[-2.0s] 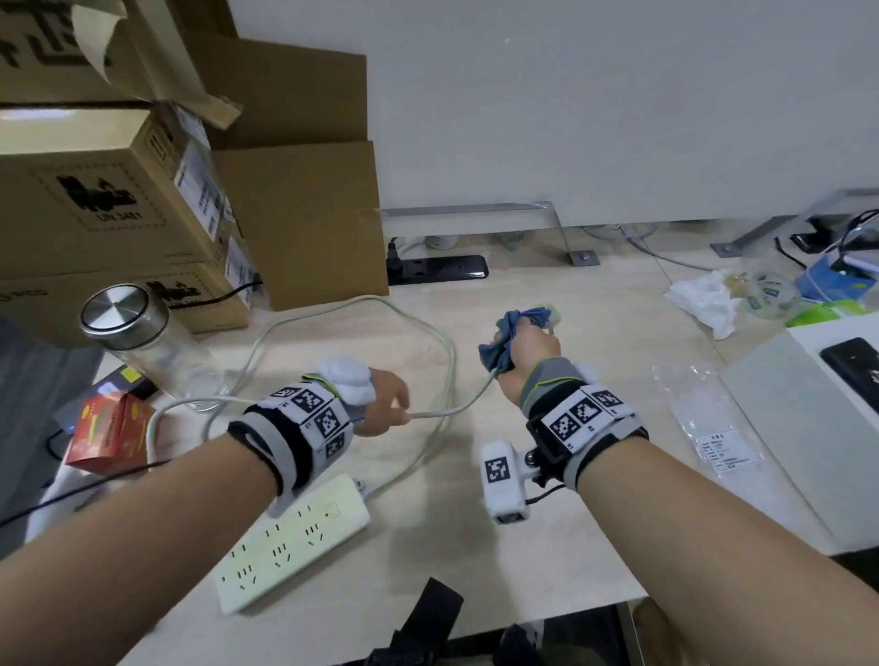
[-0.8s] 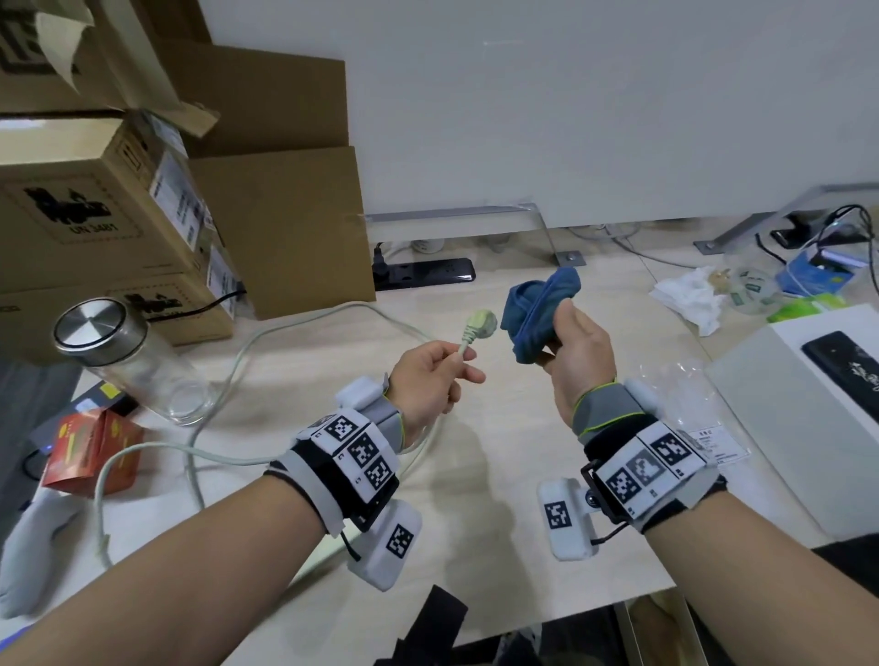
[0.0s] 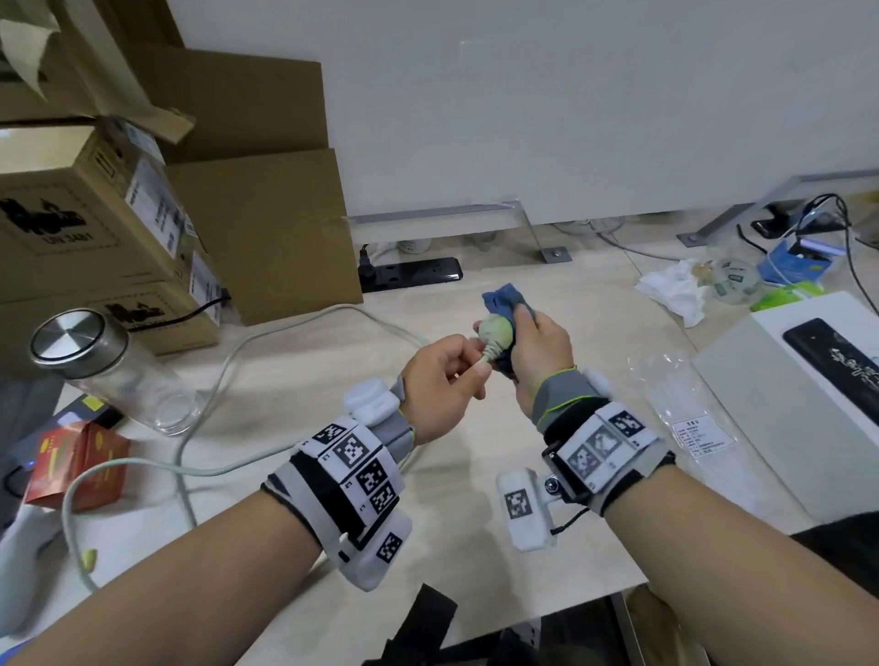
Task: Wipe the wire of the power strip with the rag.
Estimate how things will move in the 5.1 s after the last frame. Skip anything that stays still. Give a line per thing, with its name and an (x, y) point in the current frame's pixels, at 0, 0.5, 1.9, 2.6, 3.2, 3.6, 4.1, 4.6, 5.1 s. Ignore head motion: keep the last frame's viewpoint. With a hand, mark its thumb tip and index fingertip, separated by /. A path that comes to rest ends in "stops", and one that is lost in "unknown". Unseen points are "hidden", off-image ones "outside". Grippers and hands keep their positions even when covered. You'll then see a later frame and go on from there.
blue rag: (505, 313) (475, 307) (484, 325) (526, 322) (506, 329) (494, 320) (473, 332) (491, 333) (501, 327)
left hand: (484, 362)/(479, 373) (477, 349)/(473, 376) (470, 376)/(473, 370) (484, 345)/(488, 374) (496, 350)/(492, 386) (484, 343)/(482, 372) stops
right hand: (517, 307)/(496, 314) (487, 308)/(474, 301) (502, 318)/(489, 369) (544, 305)/(523, 347) (515, 324)/(499, 359) (496, 320)/(486, 338) (498, 319)/(471, 309) (482, 324)/(481, 318) (515, 289)/(482, 317)

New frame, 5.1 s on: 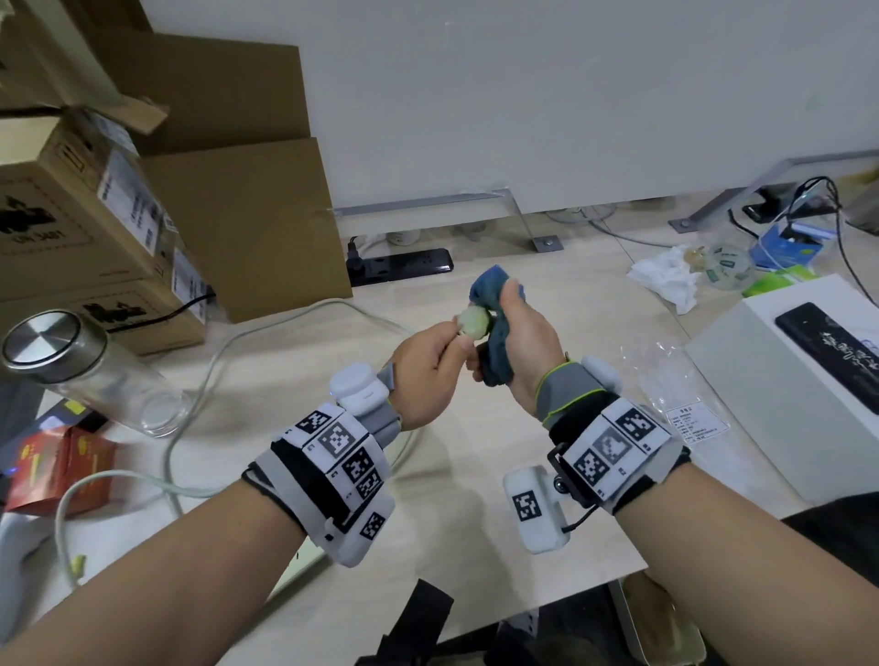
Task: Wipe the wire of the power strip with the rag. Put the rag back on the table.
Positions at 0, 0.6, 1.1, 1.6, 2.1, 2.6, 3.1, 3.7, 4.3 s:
blue rag: (492, 319) (461, 316) (483, 329) (470, 308) (491, 305) (468, 301) (462, 307) (485, 379) (373, 447)
pale power cord with plug: (332, 301) (332, 303) (333, 302) (333, 299) (334, 300) (334, 299) (334, 302) (319, 305) (295, 348)
left hand: (469, 334)/(476, 360) (467, 338)/(473, 366) (465, 341)/(469, 366) (468, 331)/(463, 358) (480, 347)/(466, 357) (458, 341)/(458, 345) (467, 330)/(463, 371) (454, 432)/(455, 414) (377, 438)/(379, 429)
right hand: (505, 279)/(472, 309) (461, 307)/(464, 316) (495, 297)/(465, 337) (479, 305)/(460, 307) (488, 295)/(466, 318) (482, 293)/(457, 310) (484, 283)/(451, 309) (495, 347)/(485, 377) (371, 400)/(366, 415)

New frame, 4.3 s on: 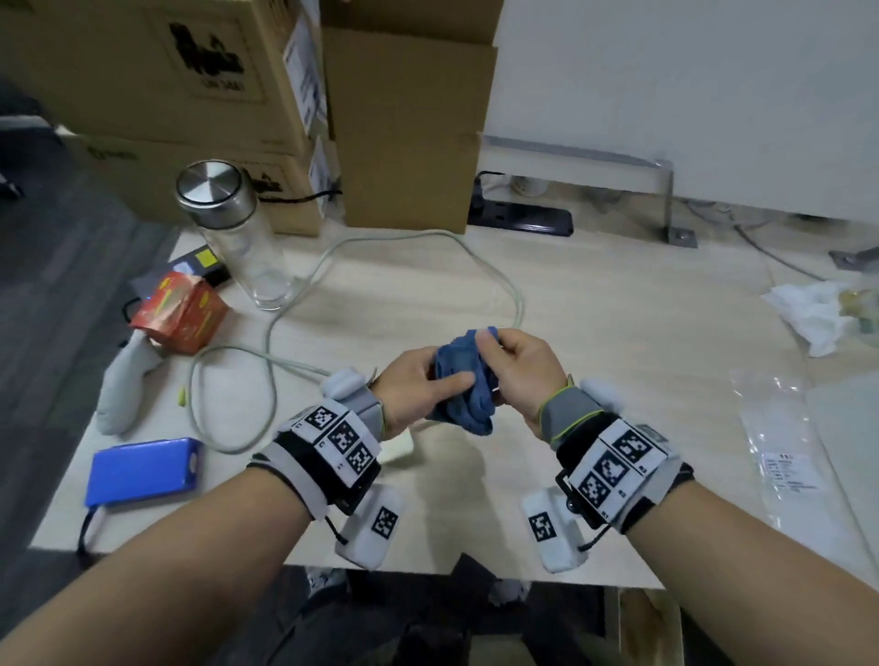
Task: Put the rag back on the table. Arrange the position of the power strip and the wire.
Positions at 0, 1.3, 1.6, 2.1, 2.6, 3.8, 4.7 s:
blue rag: (466, 380) (425, 374) (446, 363) (427, 355) (427, 377) (248, 406) (217, 412)
white power strip: (393, 446) (506, 431) (496, 427) stops
left hand: (475, 373)/(472, 366) (429, 376)/(425, 346) (438, 348)/(453, 336) (413, 316)/(425, 343) (427, 338)/(426, 340) (195, 375)/(193, 377) (350, 403)/(346, 379)
right hand: (477, 335)/(468, 348) (508, 446)/(527, 382) (432, 373)/(453, 346) (461, 331)/(467, 347) (430, 348)/(446, 362) (239, 375)/(251, 377) (393, 388)/(392, 372)

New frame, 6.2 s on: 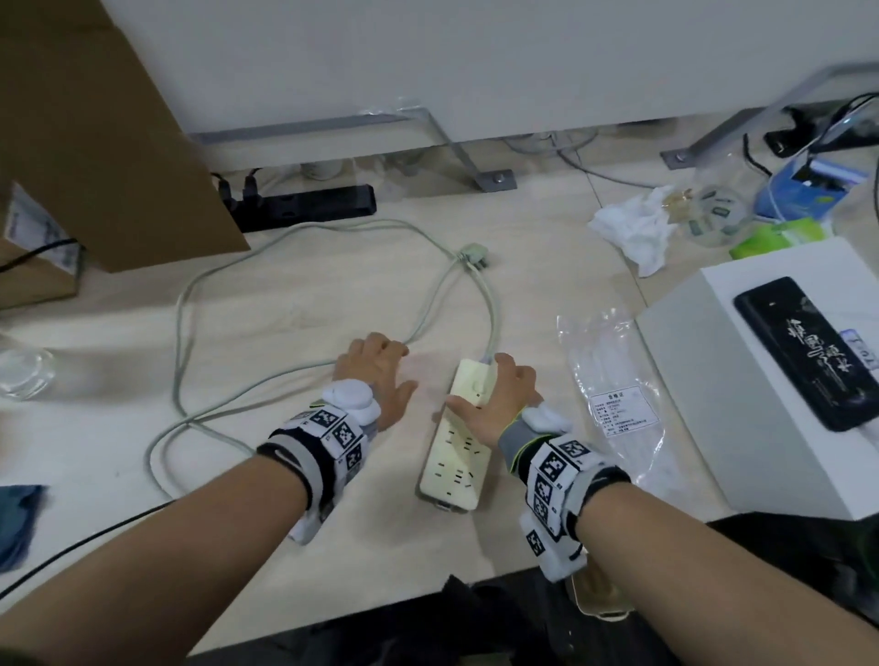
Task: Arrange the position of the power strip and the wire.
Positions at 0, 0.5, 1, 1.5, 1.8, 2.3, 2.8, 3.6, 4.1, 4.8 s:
white power strip: (460, 437) (465, 435) (511, 360) (543, 378) (540, 377) (544, 383) (537, 388) (539, 387) (540, 409) (528, 431)
pale power cord with plug: (295, 231) (294, 227) (310, 226) (334, 218) (346, 213) (366, 215) (365, 225) (337, 242) stops
left hand: (415, 377)/(404, 348) (359, 324)/(372, 322) (280, 281)/(296, 286) (294, 360)/(278, 325) (257, 314)/(233, 298) (297, 270)/(287, 274) (309, 270)/(304, 274) (498, 353)/(499, 319) (522, 380)/(529, 344) (480, 217)/(483, 217)
right hand: (443, 397)/(492, 362) (445, 404)/(485, 356) (496, 318)/(552, 286) (500, 350)/(531, 305) (507, 357)/(527, 299) (512, 360)/(529, 301) (511, 362)/(525, 315) (620, 351)/(613, 347) (602, 356)/(599, 352) (549, 110)/(555, 110)

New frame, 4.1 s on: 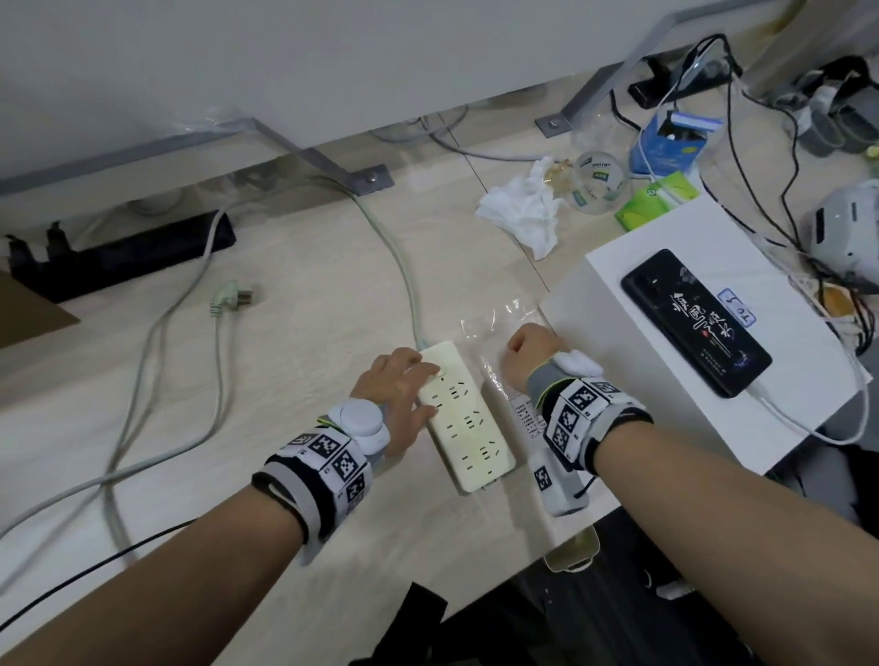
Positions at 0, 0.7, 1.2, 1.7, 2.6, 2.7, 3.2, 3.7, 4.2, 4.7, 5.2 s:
pale power cord with plug: (196, 282) (196, 282) (196, 282) (196, 282) (240, 204) (238, 203) (207, 178) (207, 165) stops
white zip tie: hidden (363, 217) (337, 217) (355, 221) (364, 176) hidden hidden hidden (345, 173) (343, 181) (342, 187)
left hand: (433, 405)/(434, 363) (335, 246)/(341, 243) (304, 202)/(309, 215) (284, 206)/(277, 203) (308, 169)/(304, 172) (306, 177)/(303, 177) (294, 171)/(303, 181) (328, 184)/(329, 186) (335, 189)/(336, 186) (335, 186)/(346, 189) (336, 189)/(347, 193)
right hand: (510, 355)/(507, 351) (382, 107)/(388, 107) (358, 209)/(355, 209) (382, 198)/(384, 211) (365, 149)/(363, 158) (358, 152)/(356, 160) (304, 195)/(322, 188) (331, 186)/(331, 182) (352, 169)/(352, 174) (339, 160)/(345, 171) (341, 161)/(347, 173)

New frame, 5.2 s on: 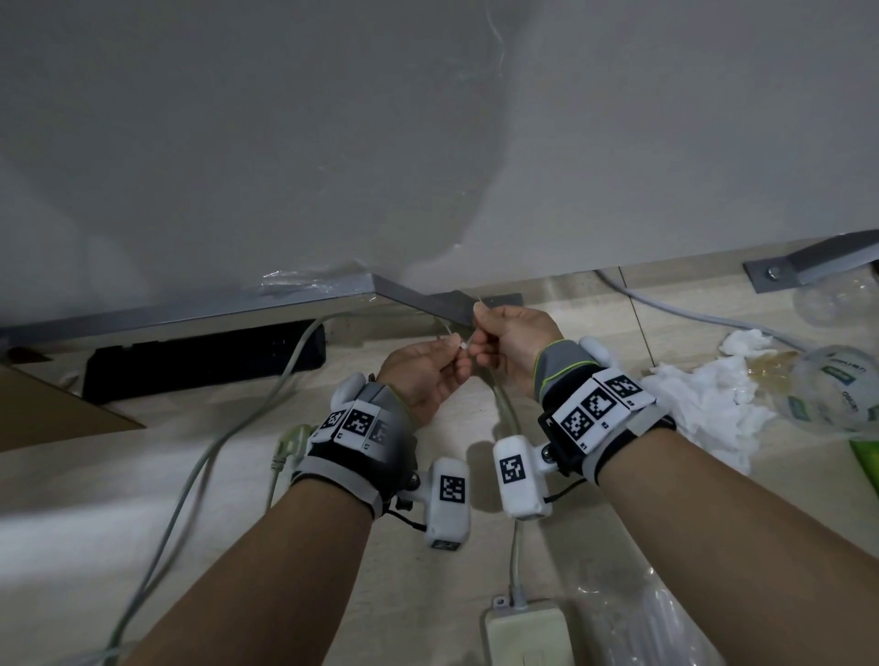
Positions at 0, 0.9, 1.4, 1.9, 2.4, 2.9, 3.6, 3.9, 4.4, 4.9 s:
pale power cord with plug: (302, 341) (323, 336) (333, 332) (332, 330) (323, 335) (323, 335) (155, 571) (158, 562) (146, 457) (150, 440)
white zip tie: (464, 323) (475, 311) (483, 316) (466, 314) (469, 317) (470, 321) (454, 348) stops
left hand: (456, 338)/(468, 346) (408, 328)/(421, 328) (424, 320)/(431, 321) (427, 321)/(436, 325) (400, 327)/(411, 333) (372, 390)/(377, 387) outside outside/(59, 651) outside/(64, 507) (30, 570)/(59, 497)
right hand: (471, 308)/(476, 329) (473, 339)/(471, 333) (500, 329)/(500, 347) (470, 335)/(481, 339) (485, 359)/(481, 346) (467, 381)/(473, 343) (294, 639)/(312, 628) (295, 635)/(316, 605) (286, 640)/(308, 614) outside/(294, 643)

